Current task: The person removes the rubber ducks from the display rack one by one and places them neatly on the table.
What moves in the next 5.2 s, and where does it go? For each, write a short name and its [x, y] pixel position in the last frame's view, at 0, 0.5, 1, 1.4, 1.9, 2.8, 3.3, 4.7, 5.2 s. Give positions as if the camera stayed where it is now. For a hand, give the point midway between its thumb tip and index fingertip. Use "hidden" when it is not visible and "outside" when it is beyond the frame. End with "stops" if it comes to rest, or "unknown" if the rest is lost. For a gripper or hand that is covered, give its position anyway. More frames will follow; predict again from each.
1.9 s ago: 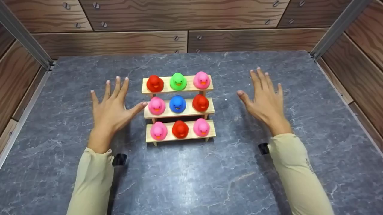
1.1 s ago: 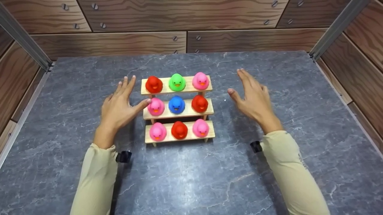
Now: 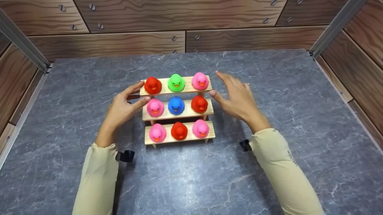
pink rubber duck: [200, 81] [200, 81] [200, 81] [199, 81] [199, 81] [200, 81] [214, 77] [226, 93] [224, 97]
right hand: [218, 85] [211, 87] [204, 86] [204, 84] [205, 83] [207, 83] [221, 79] [234, 95] [232, 98]

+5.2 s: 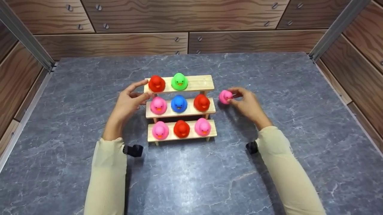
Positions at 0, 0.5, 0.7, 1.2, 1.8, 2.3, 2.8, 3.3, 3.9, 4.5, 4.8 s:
right hand: [233, 98] [234, 100] [233, 100] [233, 100] [233, 102] [233, 101] [235, 93] [229, 85] [217, 75] [201, 74] [200, 75]

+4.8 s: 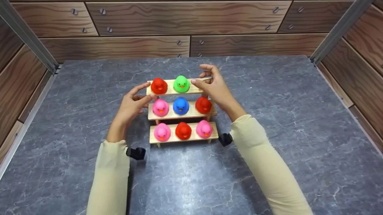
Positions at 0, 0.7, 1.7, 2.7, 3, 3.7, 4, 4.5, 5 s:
green rubber duck: [181, 84] [181, 84] [181, 84] [182, 84] [185, 83] [187, 83] [189, 82] [196, 78] [207, 76]
right hand: [201, 77] [196, 81] [187, 85] [187, 88] [189, 87] [191, 86] [194, 86] [201, 84] [213, 82]

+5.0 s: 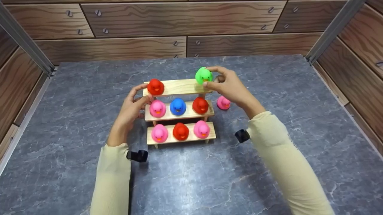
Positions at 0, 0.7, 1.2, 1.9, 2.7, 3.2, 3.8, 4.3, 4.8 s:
green rubber duck: [204, 76] [220, 77] [231, 76] [236, 84] [236, 92] [236, 95] [238, 98] [239, 101] [238, 102]
right hand: [209, 82] [226, 82] [236, 82] [240, 88] [241, 96] [241, 99] [244, 102] [244, 105] [244, 106]

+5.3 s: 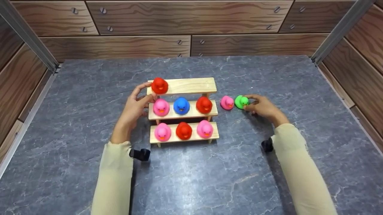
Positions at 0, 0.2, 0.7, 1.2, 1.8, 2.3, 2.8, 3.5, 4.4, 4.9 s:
right hand: [247, 106] [247, 106] [250, 103] [252, 99] [242, 90] [226, 91] [211, 92] [192, 90] [178, 85] [176, 85]

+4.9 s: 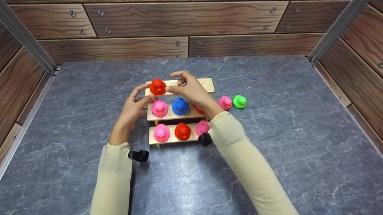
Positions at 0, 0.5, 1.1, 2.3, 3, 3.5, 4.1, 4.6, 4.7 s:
red rubber duck: [157, 87] [157, 87] [157, 87] [158, 87] [159, 87] [166, 80] [182, 76] [199, 74] [202, 74]
right hand: [174, 86] [170, 87] [167, 89] [165, 92] [165, 91] [173, 85] [189, 81] [206, 79] [209, 79]

